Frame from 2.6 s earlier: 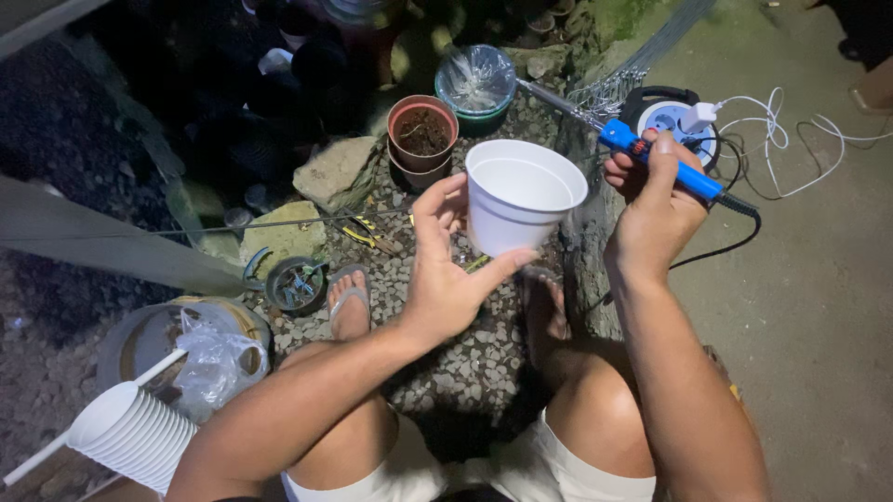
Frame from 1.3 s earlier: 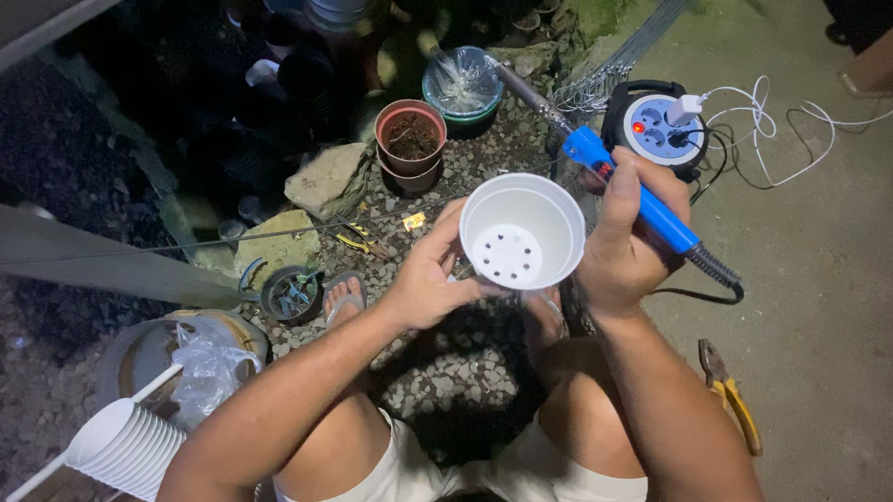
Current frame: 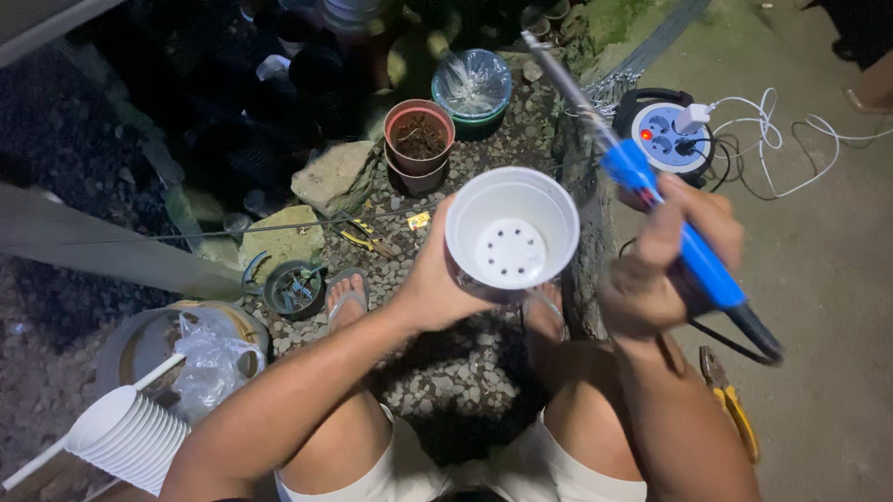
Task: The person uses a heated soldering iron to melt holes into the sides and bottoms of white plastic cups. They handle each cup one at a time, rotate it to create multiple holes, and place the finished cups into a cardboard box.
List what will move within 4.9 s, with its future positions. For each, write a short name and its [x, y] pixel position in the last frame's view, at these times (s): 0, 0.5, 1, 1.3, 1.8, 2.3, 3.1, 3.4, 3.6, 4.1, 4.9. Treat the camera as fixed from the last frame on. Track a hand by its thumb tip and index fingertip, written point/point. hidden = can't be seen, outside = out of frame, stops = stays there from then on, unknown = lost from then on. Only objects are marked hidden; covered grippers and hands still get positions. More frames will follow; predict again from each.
white plastic cup: [511, 231] [461, 197] [448, 188] [463, 196] [455, 178] stops
blue soldering iron: [638, 179] [686, 304] [658, 374] [670, 360] [625, 365] [621, 354] [616, 346] [615, 344] [613, 342] [610, 337] [627, 345]
left hand: [514, 301]/[484, 194] [469, 271]/[435, 170] [452, 266]/[426, 173] [463, 263]/[437, 171] [469, 237]/[427, 172] [472, 240]/[429, 171] [474, 241]/[432, 171] [474, 239]/[430, 174] [475, 239]/[431, 172] [473, 236]/[429, 175] [474, 231]/[430, 172]
right hand: [669, 220]/[677, 196] [714, 313]/[739, 320] [672, 389]/[711, 383] [670, 352]/[720, 377] [623, 398]/[687, 395] [656, 405]/[680, 376] [671, 416]/[681, 373] [656, 388]/[671, 364] [658, 383]/[670, 364] [637, 380]/[656, 358] [683, 378]/[692, 366]

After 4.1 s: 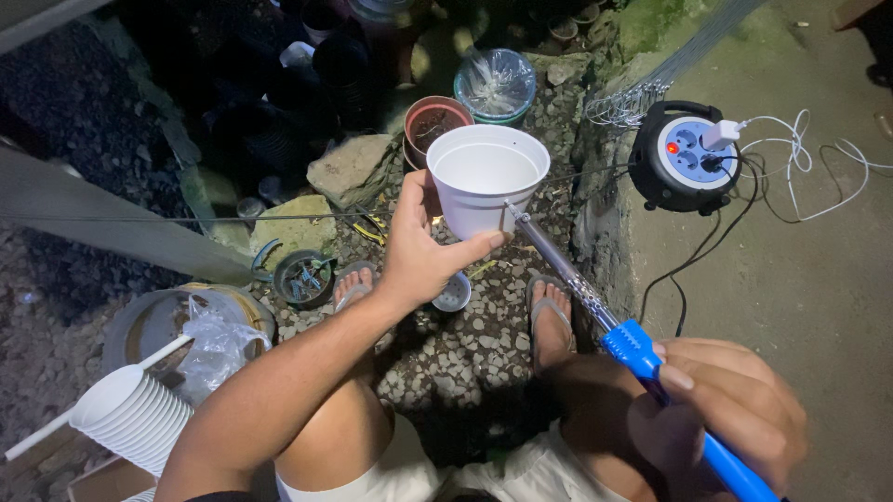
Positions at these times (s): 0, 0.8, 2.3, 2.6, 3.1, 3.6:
white plastic cup: [487, 181] [487, 180] [521, 260] [521, 261] [519, 267] [500, 219]
blue soldering iron: [636, 351] [654, 361] [660, 170] [659, 171] [657, 171] [622, 170]
left hand: [496, 239]/[454, 175] [496, 234]/[455, 173] [496, 315]/[502, 208] [501, 311]/[500, 205] [507, 302]/[502, 206] [487, 271]/[490, 197]
right hand: [664, 397]/[684, 375] [712, 398]/[721, 386] [704, 176]/[682, 169] [701, 178]/[679, 170] [699, 177]/[678, 170] [661, 169]/[643, 163]

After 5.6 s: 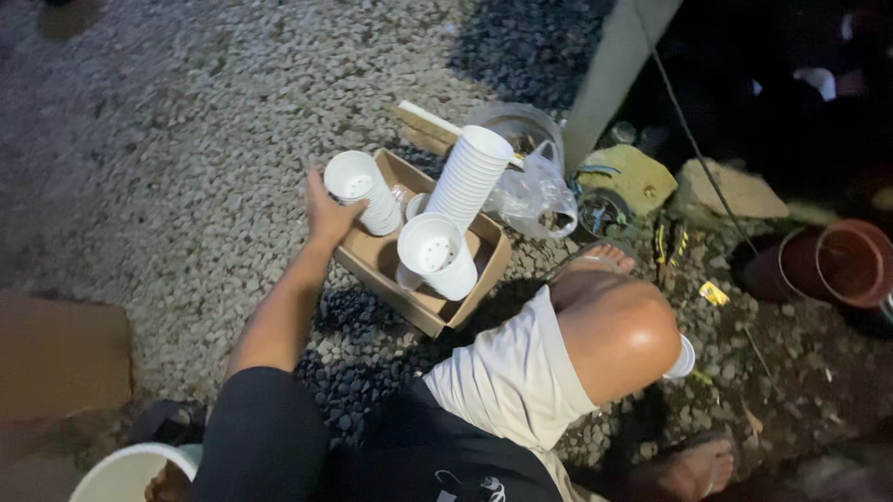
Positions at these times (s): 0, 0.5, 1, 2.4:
left hand: [366, 204]/[320, 165] [384, 220]/[392, 177] [607, 322]/[679, 302] [688, 352]/[682, 351]

